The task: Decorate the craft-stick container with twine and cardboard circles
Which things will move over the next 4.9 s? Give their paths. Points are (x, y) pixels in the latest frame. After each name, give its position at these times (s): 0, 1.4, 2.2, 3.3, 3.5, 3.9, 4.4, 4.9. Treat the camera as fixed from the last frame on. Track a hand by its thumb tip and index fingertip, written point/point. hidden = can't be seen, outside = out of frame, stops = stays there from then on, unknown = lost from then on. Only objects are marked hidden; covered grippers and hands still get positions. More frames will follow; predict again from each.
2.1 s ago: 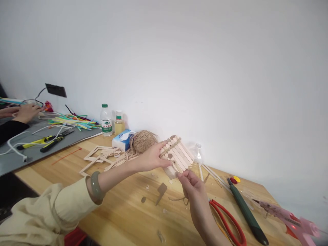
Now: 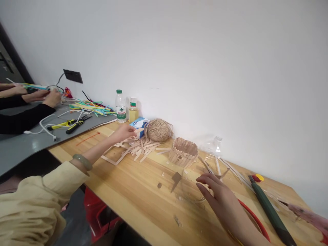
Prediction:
red and yellow scissors: (246, 212) (246, 212) (246, 212) (236, 219) (234, 216) (231, 214) (228, 216) (227, 217)
flat wooden craft stick: hidden (160, 147) (158, 147) (191, 156) (193, 158) (194, 161) stops
left hand: (138, 132)/(138, 129) (162, 150)/(162, 148) (163, 143)/(162, 141) (195, 156)/(192, 161) (198, 160)/(195, 165) (201, 164)/(198, 169) (199, 165)/(196, 171) (201, 164)/(194, 172)
right hand: (199, 181)/(195, 183) (215, 190)/(211, 195) (262, 218)/(259, 219) (225, 227)/(224, 226) (225, 225)/(219, 223) (224, 224)/(219, 224) (219, 225)/(224, 232) (219, 228)/(225, 238)

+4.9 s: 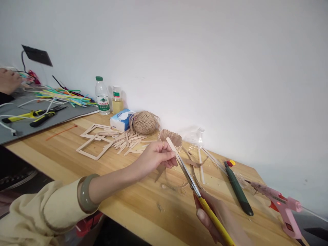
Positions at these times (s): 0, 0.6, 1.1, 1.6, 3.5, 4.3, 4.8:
flat wooden craft stick: (174, 150) (174, 152) (174, 153) (175, 158) (180, 159) (188, 159) (186, 161)
left hand: (181, 153)/(175, 160) (174, 142)/(169, 149) (173, 142)/(168, 151) (174, 150)/(169, 158) (181, 154)/(174, 161) (191, 174)/(188, 175) (190, 175)/(188, 176)
right hand: (194, 208)/(200, 215) (195, 211)/(203, 218) (194, 212)/(207, 223) (189, 221)/(197, 220) (192, 197)/(204, 214) (194, 197)/(200, 213) (199, 196)/(201, 214)

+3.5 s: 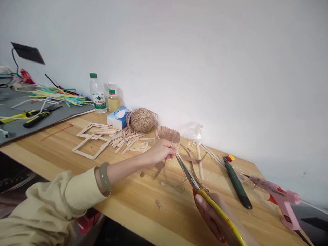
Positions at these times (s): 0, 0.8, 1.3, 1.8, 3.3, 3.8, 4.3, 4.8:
craft-stick container: (168, 137) (168, 137) (168, 137) (168, 137) hidden (181, 144) stops
red and yellow scissors: (200, 191) (201, 191) (201, 190) (200, 191) (220, 190) stops
flat wooden craft stick: (178, 156) (186, 155) (184, 157) (184, 158) (173, 161) hidden hidden hidden
thin wooden sliver: hidden (181, 173) (180, 174) (178, 172) (178, 169) (176, 159) (174, 158) (177, 157)
left hand: (179, 150)/(172, 158) (189, 171)/(186, 171) stops
right hand: (190, 194)/(203, 210) (193, 193)/(199, 208) (197, 192)/(199, 210) (194, 194)/(203, 212) (176, 164)/(177, 171) (176, 160)/(176, 168) (176, 163)/(176, 171) (180, 162)/(181, 172)

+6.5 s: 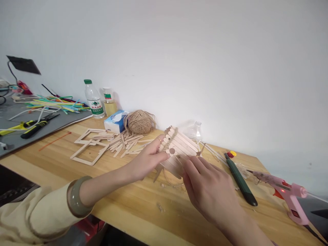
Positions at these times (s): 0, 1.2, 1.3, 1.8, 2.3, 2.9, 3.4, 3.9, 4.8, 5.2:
thin wooden sliver: (179, 161) (180, 161) (181, 161) (184, 160) (182, 160) (179, 159) (180, 159) (177, 160) (181, 161) (194, 162)
left hand: (171, 154)/(177, 132) (177, 150)/(181, 139) (177, 149)/(181, 138) (176, 146)/(177, 132) (176, 146)/(177, 131) (171, 153)/(173, 130) (170, 157)/(172, 130) (172, 150)/(172, 136) (171, 153)/(172, 137) (170, 152)/(171, 137)
right hand: (188, 169)/(185, 175) (188, 166)/(194, 174) (189, 166)/(191, 170) (188, 162)/(189, 173) (186, 162)/(189, 173) (183, 161)/(185, 171) (186, 160)/(195, 168) (178, 165)/(184, 173) (191, 166)/(191, 173) (200, 167)/(199, 169)

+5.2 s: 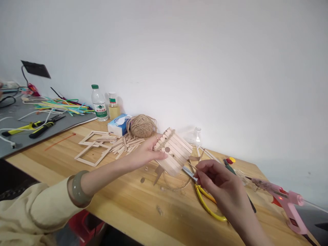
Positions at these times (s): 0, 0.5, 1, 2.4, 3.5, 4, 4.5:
craft-stick container: (173, 152) (172, 160) (171, 171) (174, 155) (180, 145) (178, 143) (166, 140)
thin wooden sliver: (193, 166) (190, 166) (176, 177) (174, 172) (175, 158) (176, 156) (162, 182)
left hand: (170, 156)/(171, 142) (167, 165)/(178, 152) (168, 168)/(179, 165) (170, 160)/(176, 149) (168, 153)/(188, 134) (168, 146)/(185, 130) (159, 143)/(170, 134)
right hand: (198, 171)/(197, 173) (195, 172)/(186, 157) (184, 185)/(178, 189) (181, 177)/(183, 187) (178, 162)/(193, 167) (176, 163)/(174, 171) (171, 171)/(173, 177)

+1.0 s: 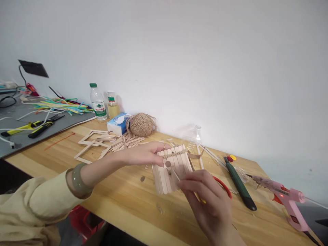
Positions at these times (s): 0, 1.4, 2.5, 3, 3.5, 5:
craft-stick container: (172, 169) (174, 153) (180, 142) (179, 141) (166, 138) (195, 146)
thin wooden sliver: (176, 175) (175, 170) (175, 156) (176, 154) (163, 181) (163, 181)
left hand: (169, 166)/(180, 163) (170, 158)/(176, 147) (168, 150)/(188, 132) (168, 144)/(186, 128) (159, 141)/(170, 132) (186, 144)/(198, 135)
right hand: (185, 183)/(179, 187) (181, 175)/(184, 185) (178, 159)/(194, 164) (177, 161)/(175, 169) (172, 169)/(174, 175) unknown

